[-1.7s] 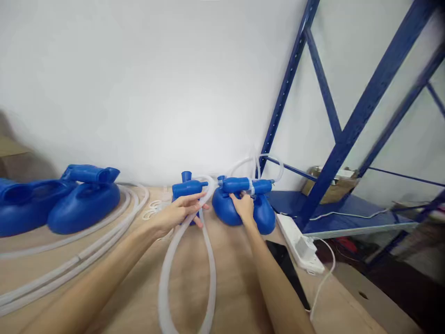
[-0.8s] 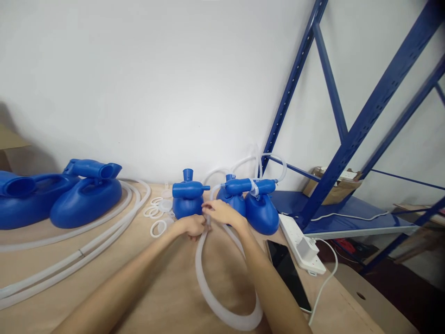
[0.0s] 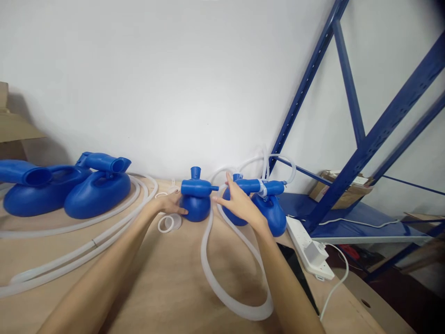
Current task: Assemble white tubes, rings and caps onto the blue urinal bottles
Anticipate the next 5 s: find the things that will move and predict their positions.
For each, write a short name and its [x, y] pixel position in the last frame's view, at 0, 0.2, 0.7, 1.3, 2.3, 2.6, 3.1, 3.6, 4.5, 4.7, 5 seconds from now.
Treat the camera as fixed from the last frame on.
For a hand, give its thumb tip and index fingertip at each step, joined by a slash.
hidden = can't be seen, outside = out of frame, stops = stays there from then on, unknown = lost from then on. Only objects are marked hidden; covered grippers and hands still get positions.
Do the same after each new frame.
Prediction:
blue urinal bottle: [195, 207] [203, 218] [199, 236] [199, 235] [203, 244] [204, 247] [201, 257] [198, 263] [194, 287] stops
blue funnel receiver: [197, 187] [209, 199] [202, 213] [205, 208] [211, 211] [214, 212] [208, 222] [205, 227] [202, 246] stops
large white ring: hidden hidden hidden hidden [193, 208] [199, 210] [191, 225] [187, 229] [183, 255] stops
small white ring: hidden hidden hidden hidden hidden hidden hidden hidden [166, 206] [172, 200] [174, 199]
left hand: [189, 212]/[188, 191] [187, 217]/[197, 206] [166, 236]/[173, 218] [156, 228]/[166, 217] [196, 213]/[198, 198] [201, 215]/[205, 201] [175, 199]/[174, 196] [163, 210]/[159, 206] [177, 199]/[181, 202] [179, 191]/[184, 193] [183, 181]/[186, 188]
right hand: [213, 197]/[223, 175] [214, 214]/[210, 184] [198, 228]/[203, 203] [201, 222]/[203, 202] unknown

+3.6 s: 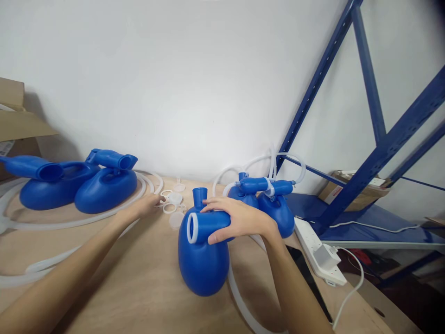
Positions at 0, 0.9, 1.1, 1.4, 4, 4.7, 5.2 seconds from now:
blue urinal bottle: [204, 263] [199, 286] [199, 286] [199, 286] [198, 251] stops
blue funnel receiver: [211, 225] [207, 244] [208, 244] [207, 243] [216, 216] stops
large white ring: [192, 227] [188, 254] [190, 253] [189, 254] [205, 226] [203, 225] [202, 227]
small white ring: hidden [172, 203] [177, 197] [179, 196] [159, 215] stops
white corrugated tube with cap: [38, 276] [38, 276] [38, 276] [38, 276] hidden [95, 278] [64, 298]
left hand: [168, 207]/[164, 203] [182, 197]/[186, 200] [184, 188]/[189, 190] [189, 178]/[191, 185] unknown
right hand: [206, 245]/[200, 213] [209, 267]/[194, 231] [209, 268]/[194, 231] [210, 268]/[194, 232] [203, 237]/[227, 193] stops

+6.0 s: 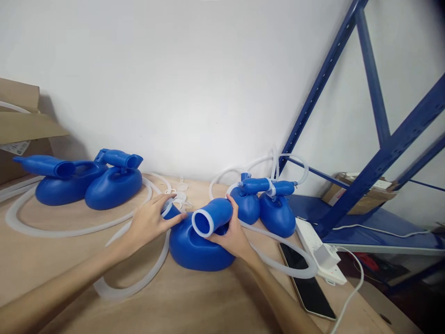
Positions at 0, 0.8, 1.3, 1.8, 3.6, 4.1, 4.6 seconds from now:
blue urinal bottle: [200, 249] [200, 249] [199, 250] [199, 250] [216, 224] [228, 226] [214, 231]
blue funnel receiver: [214, 216] [216, 216] [217, 219] [218, 219] [257, 199] [266, 198] [250, 201]
large white ring: [202, 223] [205, 223] [207, 227] [209, 226] [263, 195] [274, 196] [260, 197]
small white ring: [167, 209] hidden hidden hidden [219, 170] [219, 172] [219, 175]
white corrugated tube with cap: [125, 292] [127, 279] [130, 263] [130, 260] [164, 207] [208, 217] [167, 225]
left hand: [185, 214]/[175, 195] [179, 207]/[180, 201] [180, 214]/[185, 206] [187, 216]/[186, 216] [136, 184]/[150, 188] [150, 214]/[166, 201] [172, 199]/[175, 196]
right hand: [203, 235]/[228, 194] [204, 234]/[228, 194] [205, 237]/[229, 196] [206, 237]/[230, 196] [245, 206]/[250, 198] [261, 204]/[232, 194] [246, 208]/[236, 202]

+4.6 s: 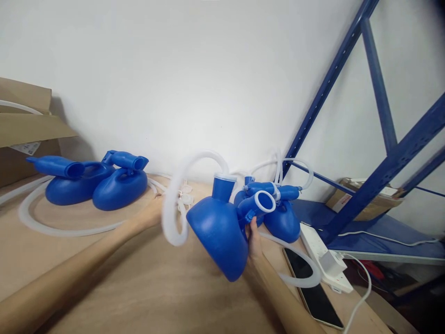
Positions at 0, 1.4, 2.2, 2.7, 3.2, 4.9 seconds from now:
blue urinal bottle: [218, 234] [210, 236] [225, 227] [211, 248] [210, 252] [208, 253]
blue funnel receiver: [255, 205] [245, 215] [256, 204] [229, 220] [224, 221] [232, 223]
large white ring: [265, 201] [239, 214] [251, 199] [213, 225] [206, 225] [230, 228]
small white ring: [225, 178] [199, 190] [218, 179] [182, 209] [177, 213] [175, 219]
white corrugated tube with cap: [172, 227] [191, 93] [110, 158] [74, 231] [57, 244] [77, 152]
left hand: [177, 201]/[180, 198] [191, 73]/[198, 92] [133, 121]/[135, 136] [115, 171]/[103, 155] [177, 214]/[174, 210] [83, 157]/[88, 132]
right hand: [252, 212]/[240, 205] [228, 224]/[257, 203] [242, 211]/[267, 198] [217, 234]/[244, 200] [214, 236]/[238, 201] [240, 224]/[238, 200]

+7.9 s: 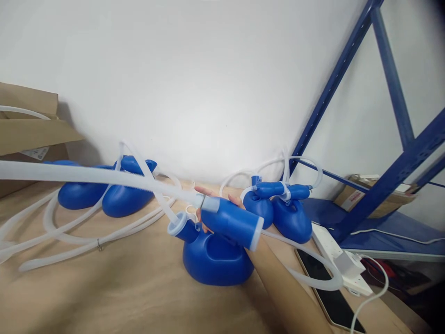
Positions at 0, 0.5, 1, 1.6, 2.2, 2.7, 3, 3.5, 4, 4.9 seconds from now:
blue funnel receiver: hidden hidden [266, 244] [274, 248] [266, 250] [237, 188] [249, 187] [236, 257] [228, 263] [247, 283]
large white ring: hidden hidden [313, 258] [323, 270] [308, 270] [263, 189] [279, 185] [242, 219] [232, 227] [241, 233]
white corrugated tube with cap: hidden [119, 173] [99, 195] [95, 215] [97, 217] [90, 218] [96, 217] [103, 222] [102, 220] [106, 227]

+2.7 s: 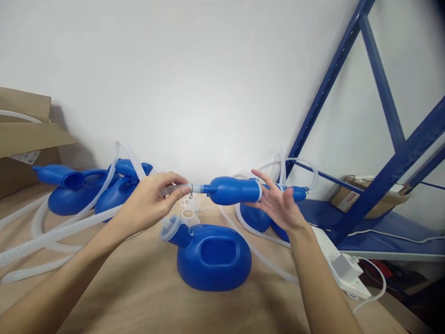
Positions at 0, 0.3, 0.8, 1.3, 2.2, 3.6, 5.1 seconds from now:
blue funnel receiver: [233, 191] [245, 190] [231, 263] [223, 270] [241, 293] [235, 234] [268, 215]
large white ring: [259, 191] [275, 188] [238, 223] [227, 232] [235, 239] [232, 240] [325, 221]
white corrugated tube with cap: [76, 225] [84, 224] [89, 230] [88, 227] [91, 236] [112, 223] [92, 245]
left hand: [194, 184]/[189, 189] [195, 190]/[190, 194] [198, 201]/[203, 193] [196, 204]/[204, 194] [203, 230]/[206, 217] [203, 221]/[207, 211] [196, 227]/[196, 224]
right hand: [279, 186]/[248, 170] [255, 188]/[261, 169] [224, 261]/[210, 208] [213, 275]/[202, 218] [251, 312]/[211, 224] [220, 235]/[211, 219] [273, 232]/[292, 206]

